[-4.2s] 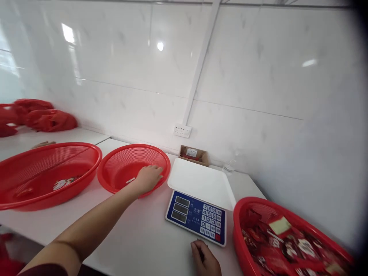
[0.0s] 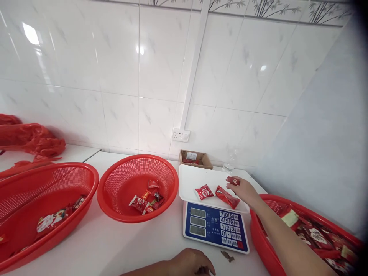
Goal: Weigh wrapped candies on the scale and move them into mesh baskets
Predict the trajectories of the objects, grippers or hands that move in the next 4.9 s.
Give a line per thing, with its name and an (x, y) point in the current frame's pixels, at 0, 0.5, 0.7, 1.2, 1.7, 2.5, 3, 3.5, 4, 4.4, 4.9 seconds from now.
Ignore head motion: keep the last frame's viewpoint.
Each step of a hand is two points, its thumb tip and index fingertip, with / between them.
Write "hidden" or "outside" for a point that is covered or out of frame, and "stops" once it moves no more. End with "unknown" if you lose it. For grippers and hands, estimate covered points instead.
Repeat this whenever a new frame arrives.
orange-red candy packet: (227, 197) (226, 188) (224, 192) (222, 196) (224, 196) (208, 184) stops
dark red candy packet: (233, 181) (235, 183) (238, 185) (226, 197) (230, 193) hidden hidden (219, 185) (217, 198) stops
right hand: (228, 184)/(225, 180) (225, 188)/(224, 184) (229, 186)/(230, 185) (224, 197)/(217, 188) (230, 193)/(224, 191) (209, 186)/(203, 182) (204, 197)/(199, 191) (214, 186)/(213, 181) (211, 191)/(209, 195) (217, 190)/(213, 189) (212, 193)/(214, 182)

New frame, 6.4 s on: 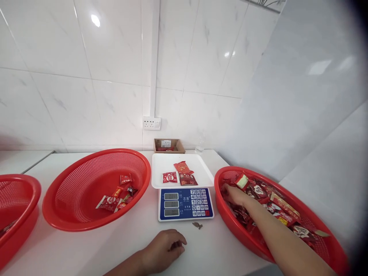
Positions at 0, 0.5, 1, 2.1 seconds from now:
left hand: (182, 249)/(187, 246) (182, 251)/(187, 246) (183, 251)/(188, 247) (185, 256)/(190, 247)
right hand: (225, 196)/(221, 191) (226, 197)/(224, 198) unknown

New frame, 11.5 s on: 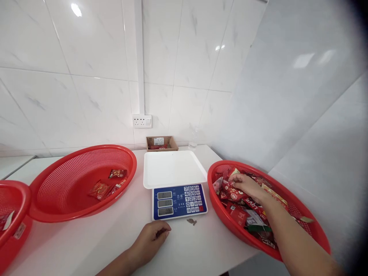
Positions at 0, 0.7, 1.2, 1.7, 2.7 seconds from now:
small red white-edged candy packet: (232, 182) (194, 169) (181, 170) stops
left hand: (168, 232)/(171, 234) (167, 234)/(171, 233) (167, 236)/(172, 234) (167, 237)/(172, 234) (167, 241)/(172, 236)
right hand: (235, 185)/(230, 181) (200, 163)/(197, 159) (223, 190)/(224, 190) unknown

